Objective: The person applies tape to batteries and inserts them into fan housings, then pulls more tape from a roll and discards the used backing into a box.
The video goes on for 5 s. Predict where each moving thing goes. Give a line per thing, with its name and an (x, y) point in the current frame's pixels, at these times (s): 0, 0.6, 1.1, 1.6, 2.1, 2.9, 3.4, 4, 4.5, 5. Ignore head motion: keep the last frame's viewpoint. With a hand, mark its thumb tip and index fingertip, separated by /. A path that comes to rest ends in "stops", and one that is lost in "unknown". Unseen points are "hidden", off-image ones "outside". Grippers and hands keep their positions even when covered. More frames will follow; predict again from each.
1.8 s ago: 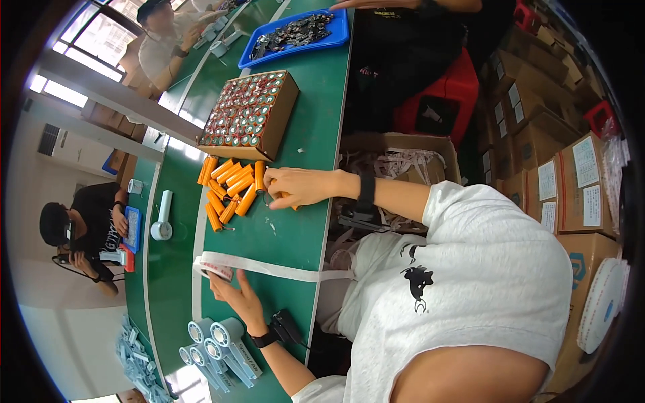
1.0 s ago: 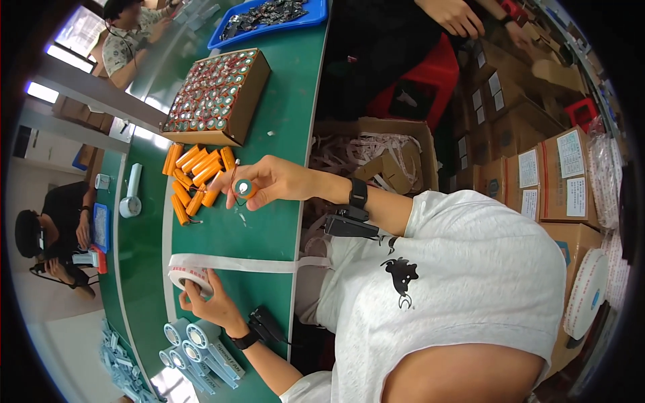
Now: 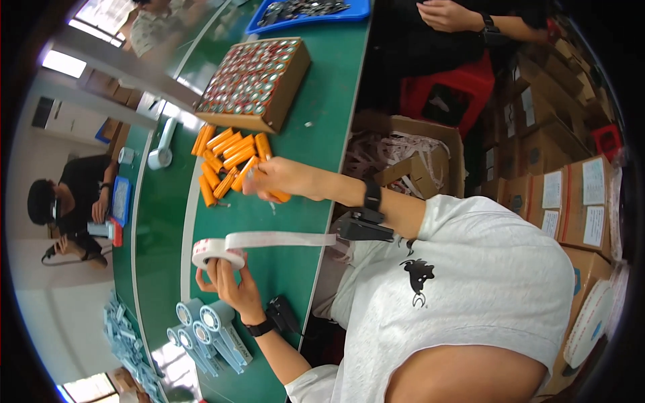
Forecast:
white tape roll: (218, 254) (195, 267) (213, 256) (241, 241) (234, 237) stops
orange battery: (276, 191) (285, 183) (220, 236) (223, 101) (259, 162) (270, 245) (270, 264) (270, 277) (270, 280) (278, 280)
light blue fan housing: (222, 326) (222, 326) (222, 326) (222, 326) (221, 316) (268, 283) (264, 280) (249, 285) stops
white tape backing strip: (285, 239) (272, 250) (249, 255) (266, 227) stops
left hand: (242, 257)/(226, 253) (218, 267)/(200, 262) (237, 261)/(224, 254) (261, 252)/(248, 241) (213, 311)/(199, 284) (265, 298)/(252, 285) (257, 282)/(252, 279) (251, 290)/(227, 272) (261, 295)/(233, 267) (261, 292)/(231, 270)
right hand: (247, 192)/(249, 201) (282, 209)/(274, 197) (211, 241)/(208, 232) (232, 76)/(220, 77) (261, 162)/(246, 145) (277, 250)/(254, 238) (289, 279)/(279, 278) (273, 276)/(264, 279) (281, 279)/(273, 281) (285, 272)/(274, 278)

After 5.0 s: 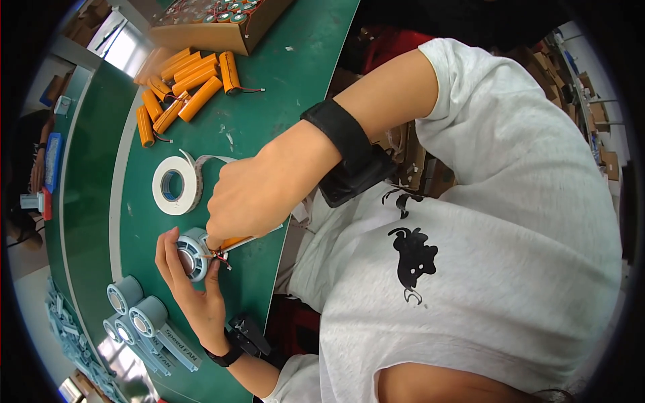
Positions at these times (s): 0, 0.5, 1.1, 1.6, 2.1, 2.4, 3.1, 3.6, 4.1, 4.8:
orange battery: (236, 242) (248, 231) (252, 235) (244, 232) (233, 228) (236, 225) (234, 230) (233, 233) (255, 218) (77, 200)
light blue fan housing: (202, 253) (204, 251) (201, 253) (210, 245) (213, 240) (212, 240) (204, 242) (199, 244) (214, 242) (71, 225)
left hand: (212, 261)/(173, 231) (208, 260)/(172, 227) (209, 264)/(176, 230) (212, 263)/(182, 228) (213, 262)/(196, 227) (220, 258)/(215, 238) (202, 249)/(196, 239) (186, 263)/(182, 261) (212, 266)/(187, 224) (81, 256)/(55, 232)
right hand: (247, 231)/(230, 240) (233, 230)/(226, 229) (227, 252)/(233, 234) (256, 243)/(246, 229) (275, 233)/(255, 224) (268, 215)/(239, 203) (241, 236)/(225, 241) (239, 235)/(233, 229) (243, 230)/(203, 217) outside/(143, 90)

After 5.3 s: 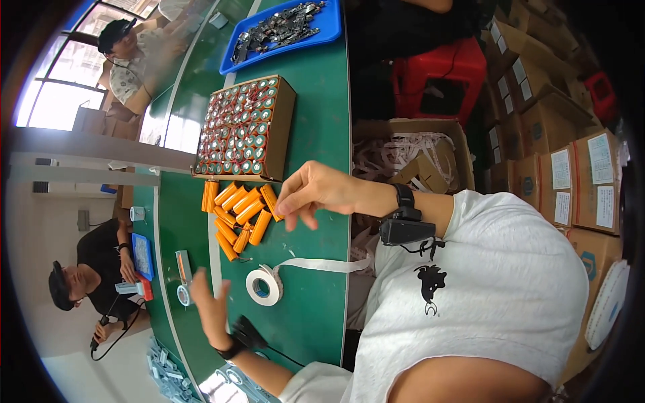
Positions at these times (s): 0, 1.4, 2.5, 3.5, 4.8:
white tape roll: (264, 286) (317, 230) (423, 192) (433, 189) (393, 164)
white tape backing strip: (322, 265) hidden hidden hidden (348, 216)
left hand: (228, 287)/(200, 270) (232, 325)/(207, 300) (245, 283)/(235, 261) (324, 239)/(292, 218) (304, 261)/(316, 261)
right hand: (277, 194)/(279, 218) (299, 194)/(248, 322) (354, 127)/(281, 175) (427, 193)/(431, 196) (396, 204)/(397, 169)

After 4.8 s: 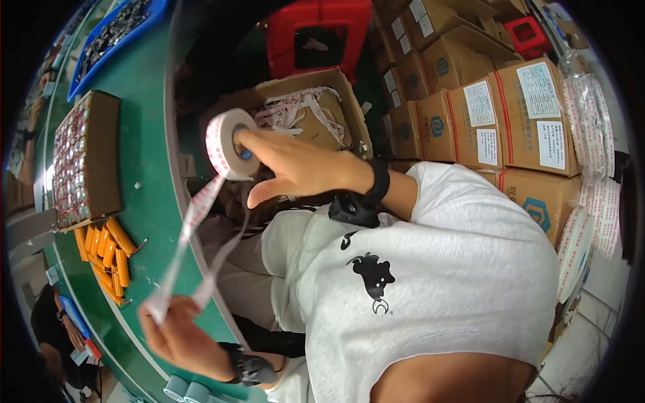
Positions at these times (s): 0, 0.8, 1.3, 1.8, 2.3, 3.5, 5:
white tape roll: (232, 144) (394, 67) (408, 58) (430, 62) (401, 71) (399, 81) (393, 93)
white tape backing strip: (186, 234) (332, 137) (336, 120) (332, 122) (332, 135) (254, 47) (228, 87)
left hand: (156, 309)/(170, 302) (239, 234)/(224, 230) (253, 197)/(252, 201) (227, 84)/(221, 68) (221, 221)/(223, 218) (177, 23)/(192, 17) (166, 35)/(167, 24)
right hand: (246, 196)/(238, 148) (396, 76)/(402, 71) (391, 70)/(398, 65) (413, 66)/(419, 64) (394, 81)/(401, 77) (389, 92)/(397, 85) (385, 104)/(394, 99)

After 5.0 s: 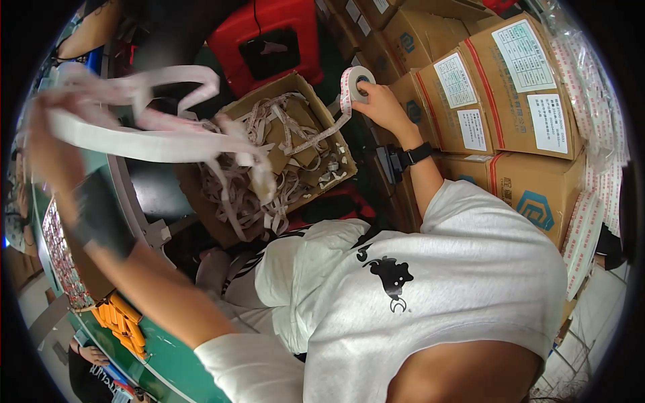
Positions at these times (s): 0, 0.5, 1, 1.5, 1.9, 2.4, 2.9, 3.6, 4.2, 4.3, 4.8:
white tape roll: (358, 86) (380, 79) (442, 32) (425, 28) (235, 70) outside outside (154, 397) outside outside outside
white tape backing strip: (171, 144) (286, 158) (267, 176) (181, 137) (247, 148) hidden hidden hidden hidden hidden (253, 171)
left hand: (93, 109)/(92, 96) (235, 215)/(225, 212) (248, 205)/(243, 209) (119, 115)/(114, 110) (209, 176)/(181, 161) (257, 400)/(224, 392) outside outside outside outside outside
right hand: (351, 102)/(360, 94) (368, 95)/(376, 84) (422, 54)/(432, 42) (416, 53)/(424, 38) (249, 110)/(233, 79) (192, 401)/outside outside (182, 392)/(165, 397) outside outside outside

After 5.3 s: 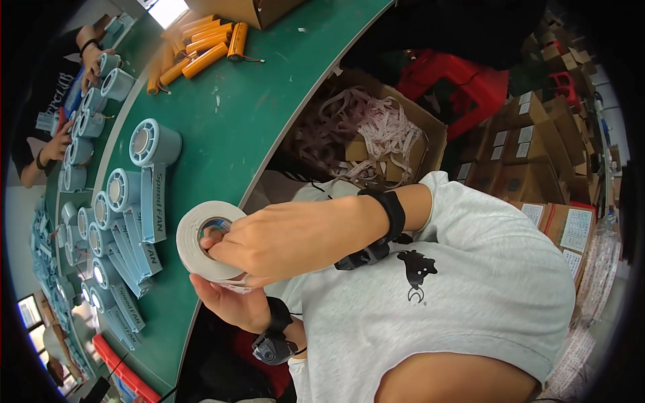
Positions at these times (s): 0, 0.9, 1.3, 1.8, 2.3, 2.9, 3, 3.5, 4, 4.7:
white tape roll: (214, 240) (170, 275) (183, 257) (183, 261) (188, 245) (190, 259) (194, 257) (193, 247) (176, 252) (156, 258)
light blue fan housing: (154, 156) (154, 156) (154, 156) (154, 156) (154, 156) (154, 156) (154, 156) (154, 156) (154, 156) (147, 181)
left hand: (186, 281)/(200, 238) (154, 312)/(163, 285) (161, 293)/(175, 266) (161, 297)/(177, 272) (162, 281)/(172, 248) (164, 295)/(179, 263) (165, 294)/(180, 262) (164, 279)/(182, 248) unknown
right hand: (255, 278)/(237, 252) (231, 208)/(235, 193) (266, 132)/(284, 144) (399, 60)/(388, 63) (423, 94)/(418, 89) (415, 95)/(412, 98) (419, 91)/(417, 96) (364, 108)/(334, 99) (423, 83)/(260, 130) (157, 198)/(113, 183)

